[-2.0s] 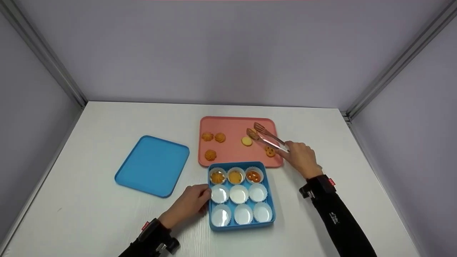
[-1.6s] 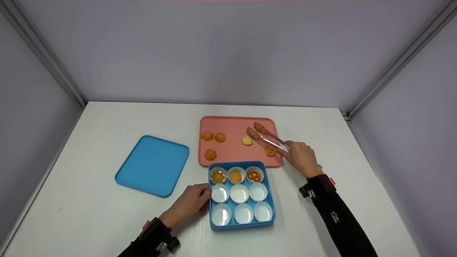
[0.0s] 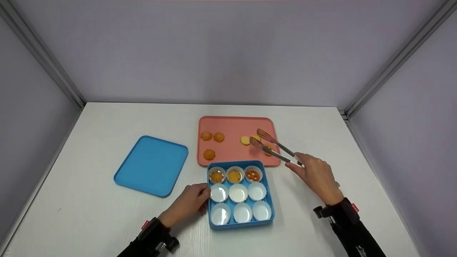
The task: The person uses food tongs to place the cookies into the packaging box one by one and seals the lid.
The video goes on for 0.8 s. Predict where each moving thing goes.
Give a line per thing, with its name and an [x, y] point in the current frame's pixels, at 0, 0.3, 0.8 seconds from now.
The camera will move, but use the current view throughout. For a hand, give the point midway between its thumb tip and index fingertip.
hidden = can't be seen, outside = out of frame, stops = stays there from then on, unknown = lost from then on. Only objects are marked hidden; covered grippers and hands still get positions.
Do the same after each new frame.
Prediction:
metal food tongs: [281, 151] [279, 156] [276, 169]
round yellow cookie: [256, 139] [252, 144] [247, 156]
right hand: [289, 161] [289, 167] [286, 178]

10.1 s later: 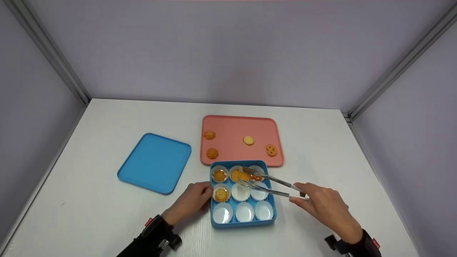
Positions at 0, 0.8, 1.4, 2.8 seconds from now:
metal food tongs: [278, 186] [276, 195] [276, 196] [278, 179]
golden swirl cookie: [244, 177] [241, 190] [240, 191] [240, 194]

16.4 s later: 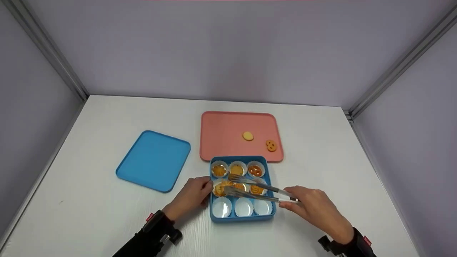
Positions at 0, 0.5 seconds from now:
metal food tongs: [268, 193] [264, 205]
golden flower-shaped cookie: [228, 185] [223, 203]
right hand: [281, 199] [276, 210]

